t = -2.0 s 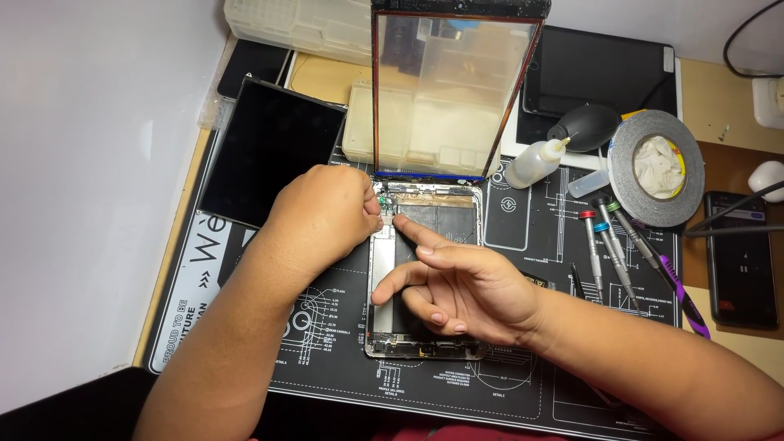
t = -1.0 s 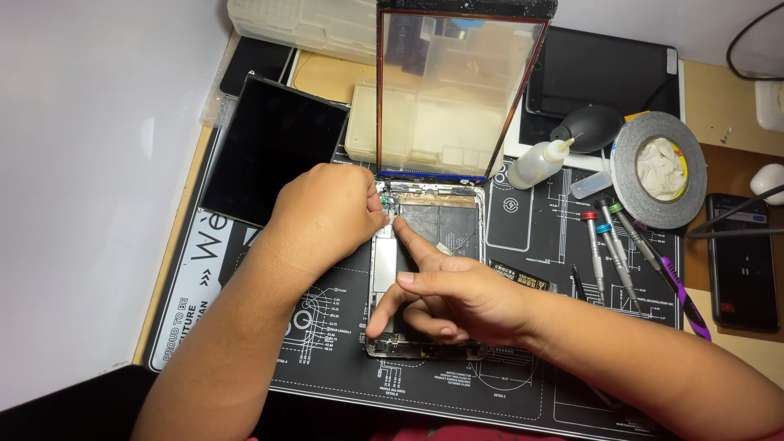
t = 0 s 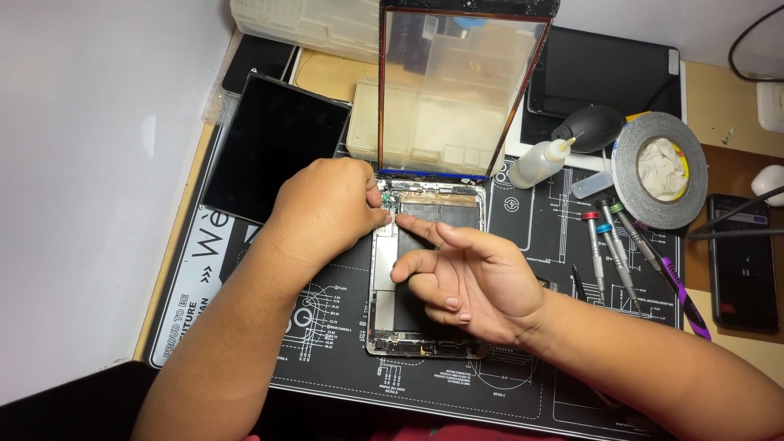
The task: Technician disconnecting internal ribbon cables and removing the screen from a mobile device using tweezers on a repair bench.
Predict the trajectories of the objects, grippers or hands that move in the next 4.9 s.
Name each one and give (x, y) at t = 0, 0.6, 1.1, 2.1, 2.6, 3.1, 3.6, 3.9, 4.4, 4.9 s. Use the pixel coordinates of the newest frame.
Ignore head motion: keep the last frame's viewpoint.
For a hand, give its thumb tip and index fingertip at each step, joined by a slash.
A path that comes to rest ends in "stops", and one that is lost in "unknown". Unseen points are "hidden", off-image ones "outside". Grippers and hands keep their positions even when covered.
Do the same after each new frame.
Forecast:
left hand: (376, 215)/(371, 209) (378, 215)/(371, 206) (373, 209)/(369, 209) (366, 192)/(364, 193) (361, 195)/(368, 192) (368, 174)/(362, 155) (369, 200)/(368, 190) (385, 209)/(372, 195) (382, 196)/(372, 187) (381, 185)/(380, 189)
right hand: (442, 225)/(390, 218) (454, 200)/(391, 219) (456, 203)/(393, 215) (447, 202)/(393, 210) (451, 198)/(395, 213) (447, 202)/(396, 211) (446, 197)/(396, 205) (444, 199)/(394, 208) (444, 223)/(433, 221) (419, 247)/(411, 244)

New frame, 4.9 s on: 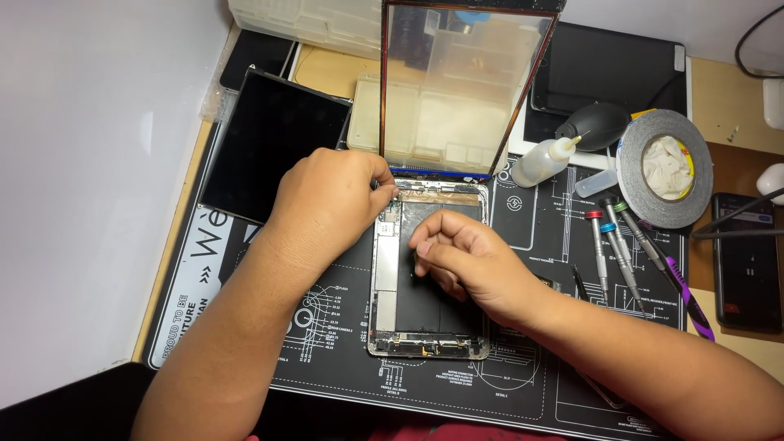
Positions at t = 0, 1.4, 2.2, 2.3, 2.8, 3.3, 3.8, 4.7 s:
small clear spray bottle with swivel nozzle: (598, 184) (598, 184) (598, 184) (598, 184) (598, 184) (599, 183) (588, 186) (579, 188)
left hand: (382, 184)/(382, 188) (377, 203)/(385, 195) (355, 206)/(367, 205) (385, 201)/(362, 197) (377, 127)/(351, 59) (379, 136)/(360, 76) (378, 140)/(364, 89) (381, 143)/(363, 91)
right hand: (421, 247)/(413, 244) (473, 270)/(499, 270) (564, 216)/(611, 236) (593, 181)/(631, 209) (682, 91)/(661, 99) (624, 197)/(599, 177) (623, 186)/(594, 190) (591, 205)/(579, 182)

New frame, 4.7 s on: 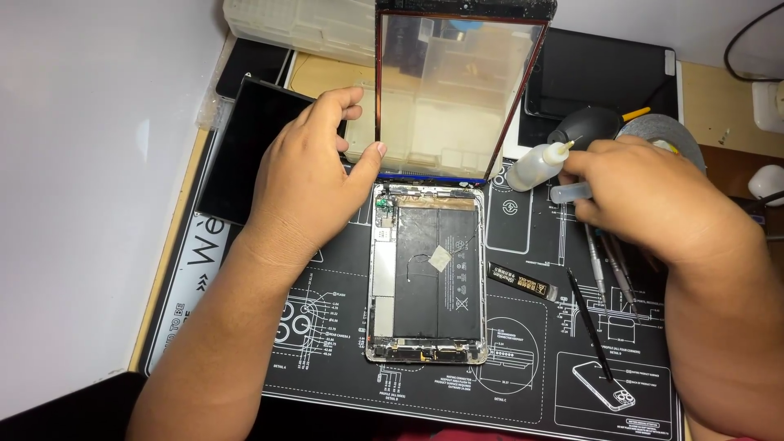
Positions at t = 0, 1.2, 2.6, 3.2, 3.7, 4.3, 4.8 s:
small clear spray bottle with swivel nozzle: (573, 192) (501, 271) (425, 214) (419, 214) stops
left hand: (377, 150)/(359, 99) (347, 148)/(344, 151) (357, 217)/(351, 222) (356, 211)/(351, 222) (360, 212)/(350, 220) (366, 219)/(352, 214) (368, 216)/(352, 213)
right hand: (587, 208)/(574, 186) (494, 293)/(491, 269) (425, 222)/(424, 207) (421, 218)/(416, 207) stops

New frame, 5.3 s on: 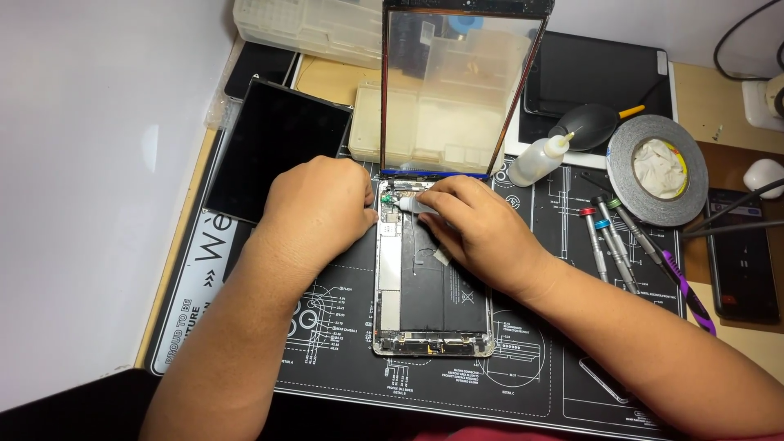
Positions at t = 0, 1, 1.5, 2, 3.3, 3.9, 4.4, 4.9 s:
small clear spray bottle with swivel nozzle: (423, 205) (423, 206) (453, 195) (466, 194) (566, 236) (580, 204) stops
right hand: (425, 211)/(418, 198) (425, 212)/(418, 197) (454, 198)/(443, 171) (449, 205)/(458, 184) (568, 252)/(582, 238) (608, 205)/(606, 210) (590, 220)/(584, 193) (579, 274)/(606, 273)

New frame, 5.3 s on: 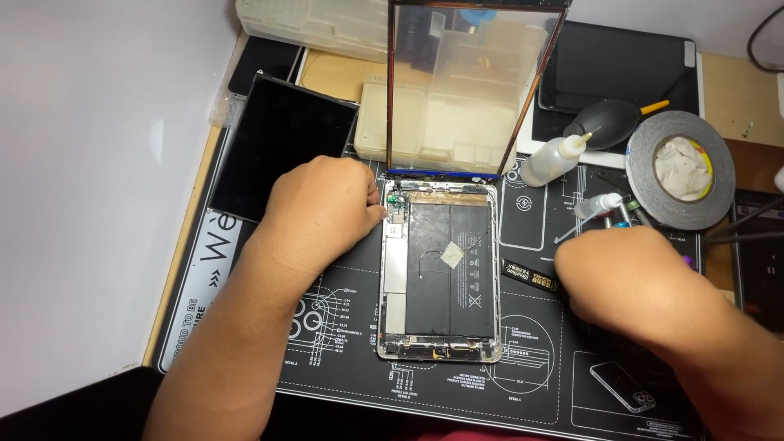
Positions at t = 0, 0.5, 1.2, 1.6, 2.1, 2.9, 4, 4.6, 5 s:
thin black pry tool (spudger): (616, 343) (583, 322) (501, 269) (410, 246) (423, 234) (409, 227) (408, 258) (412, 238) (407, 246)
right hand: (597, 279)/(591, 289) (571, 304)/(569, 291) (519, 278)/(530, 274) (446, 274)/(451, 275) (453, 257)/(455, 255) (432, 250)/(419, 245) (425, 271)/(396, 254) (431, 259)/(406, 240) (426, 262)/(400, 247)

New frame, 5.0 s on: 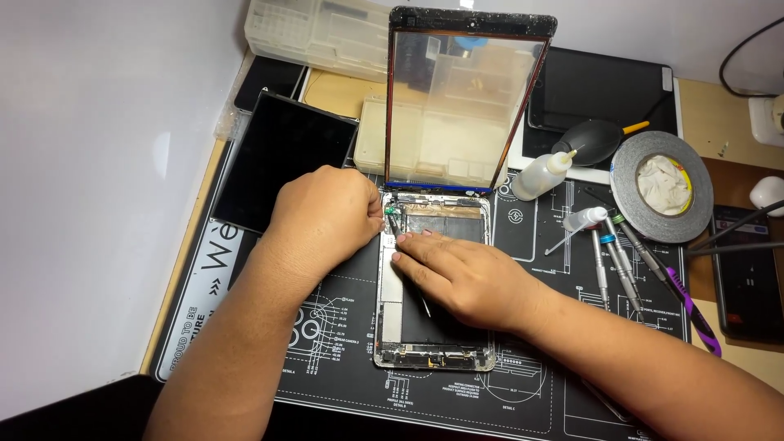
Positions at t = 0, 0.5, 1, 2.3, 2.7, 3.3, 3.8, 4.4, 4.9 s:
thin black pry tool (spudger): (403, 251) (402, 253) (400, 254) (402, 236) (400, 233) (402, 233) (398, 231) (400, 240) (401, 230)
right hand: (421, 270)/(395, 255) (415, 272)/(389, 252) (411, 268)/(389, 254) (411, 253)/(403, 238) (413, 252)/(403, 237) (411, 251)/(401, 237) (401, 277)/(394, 242) (397, 271)/(389, 244) (406, 261)/(394, 237)

